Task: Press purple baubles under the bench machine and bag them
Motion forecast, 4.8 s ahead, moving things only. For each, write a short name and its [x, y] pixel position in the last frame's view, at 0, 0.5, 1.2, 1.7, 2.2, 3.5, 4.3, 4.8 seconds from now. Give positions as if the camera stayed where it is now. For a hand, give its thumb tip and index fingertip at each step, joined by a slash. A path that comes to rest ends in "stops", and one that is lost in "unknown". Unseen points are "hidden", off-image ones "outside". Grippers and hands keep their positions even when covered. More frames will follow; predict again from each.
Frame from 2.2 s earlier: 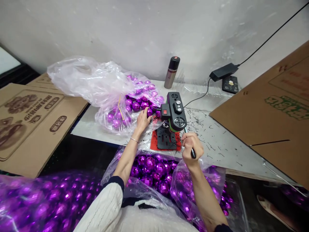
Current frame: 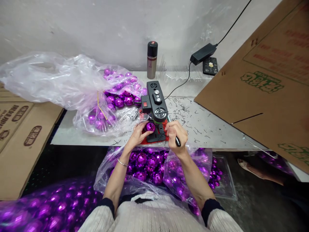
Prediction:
shiny purple bauble: hidden hidden hidden hidden hidden hidden [129, 99] [130, 106]
left hand: [152, 131]/[150, 122] [156, 131]/[151, 121] [159, 133]/[154, 122] [159, 133]/[154, 122] [158, 133]/[154, 123] [148, 164]/[147, 152] [132, 102]/[129, 96] [134, 106]/[130, 101]
right hand: [170, 128]/[166, 137] [170, 128]/[166, 136] [170, 128]/[165, 136] [169, 132]/[165, 139] [169, 135]/[165, 138] [170, 130]/[166, 139] stops

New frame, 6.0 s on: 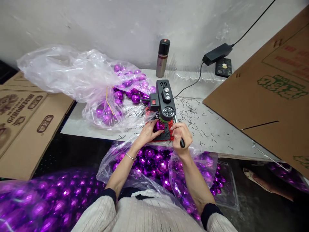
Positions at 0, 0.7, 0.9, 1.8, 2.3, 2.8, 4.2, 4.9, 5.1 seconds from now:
shiny purple bauble: [160, 126] [161, 127] [162, 127] [161, 126] [143, 158] hidden hidden hidden hidden
left hand: [163, 132]/[160, 120] [165, 133]/[160, 121] [165, 133]/[160, 121] [164, 132]/[160, 121] [147, 164]/[147, 150] [140, 115]/[140, 114] [162, 130]/[157, 121] [165, 132]/[160, 121] [165, 132]/[160, 122]

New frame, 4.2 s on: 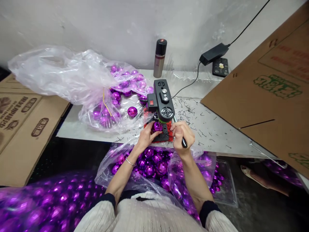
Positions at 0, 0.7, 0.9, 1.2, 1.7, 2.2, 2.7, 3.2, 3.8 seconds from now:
machine lever with black grip: [184, 142] [179, 144] [178, 144] [177, 144] [179, 143] [185, 142] [182, 142] [182, 143] [184, 141]
shiny purple bauble: [157, 126] [159, 128] [160, 127] [159, 127] [159, 126] [155, 167] hidden hidden hidden
shiny purple bauble: [132, 112] [132, 112] [132, 112] [132, 112] [132, 112] [132, 112] [130, 114] [139, 119] [155, 126]
left hand: [161, 131]/[155, 122] [163, 132]/[158, 122] [164, 132]/[158, 122] [164, 132]/[158, 122] [163, 131]/[159, 120] [156, 174]/[157, 158] [136, 116]/[133, 111] [138, 117]/[139, 114] [159, 130]/[153, 121]
right hand: [177, 127]/[172, 137] [174, 133]/[169, 138] [174, 134]/[169, 138] [175, 135]/[169, 138] [175, 132]/[170, 138] [178, 127]/[170, 133] stops

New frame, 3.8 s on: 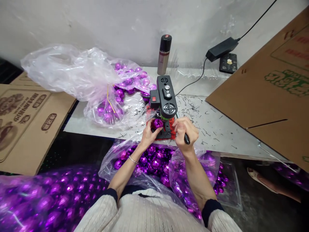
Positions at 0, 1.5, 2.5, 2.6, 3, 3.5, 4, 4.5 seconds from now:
shiny purple bauble: hidden hidden [149, 103] [149, 103] [153, 104] [138, 121] [157, 124] [160, 124]
left hand: [162, 127]/[156, 119] [167, 131]/[160, 119] [155, 137]/[157, 132] [150, 114]/[152, 111] [157, 105]/[156, 105] [136, 117]/[140, 118] [163, 128]/[156, 118] [165, 129]/[159, 118]

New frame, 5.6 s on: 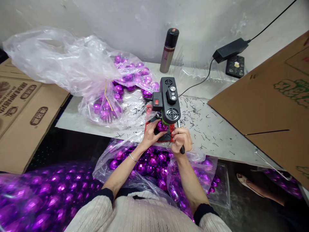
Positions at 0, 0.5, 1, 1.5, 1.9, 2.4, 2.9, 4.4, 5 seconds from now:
machine lever with black grip: [182, 149] [182, 149] [179, 149] [188, 148] [187, 148] [186, 148] [186, 148] [191, 146] [189, 147]
shiny purple bauble: [162, 126] [162, 127] [162, 127] [148, 138] hidden hidden hidden hidden hidden
shiny purple bauble: [147, 94] [147, 94] [147, 94] [147, 94] [147, 94] [145, 95] hidden [161, 126] [162, 126]
left hand: [166, 132]/[161, 119] [166, 132]/[161, 120] [166, 131]/[161, 120] [154, 144]/[151, 130] [150, 167]/[152, 154] [146, 99]/[145, 94] unknown
right hand: [178, 138]/[171, 140] [179, 139]/[172, 140] [178, 139]/[171, 141] [186, 132]/[177, 141] [184, 132]/[175, 141] [182, 132]/[175, 142] [182, 132]/[175, 142] [185, 129]/[177, 138] [183, 131]/[176, 139]

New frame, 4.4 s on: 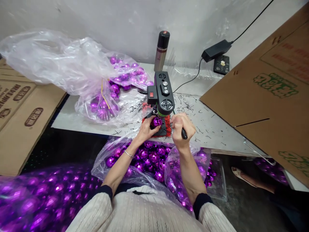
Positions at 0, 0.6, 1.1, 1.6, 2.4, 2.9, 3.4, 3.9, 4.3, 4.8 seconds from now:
machine lever with black grip: [184, 133] [182, 136] [177, 138] [177, 139] [172, 138] [186, 132] [182, 137] [181, 137] [181, 136] [185, 132]
shiny purple bauble: hidden hidden hidden hidden hidden hidden hidden [112, 89] [135, 103] [154, 119]
left hand: [160, 126]/[157, 117] [161, 127]/[159, 116] [161, 127]/[159, 117] [161, 127]/[159, 117] [160, 127]/[158, 116] [159, 130]/[155, 119] [143, 128]/[144, 122] [121, 93]/[118, 89] [134, 99]/[136, 99] [158, 122]/[153, 115]
right hand: [178, 118]/[171, 128] [176, 122]/[170, 130] [173, 127]/[168, 132] [172, 128]/[167, 132] [171, 130]/[167, 133] [179, 117]/[173, 130] [177, 121]/[171, 132] [176, 122]/[170, 133] [176, 121]/[170, 132] [180, 116]/[173, 128]

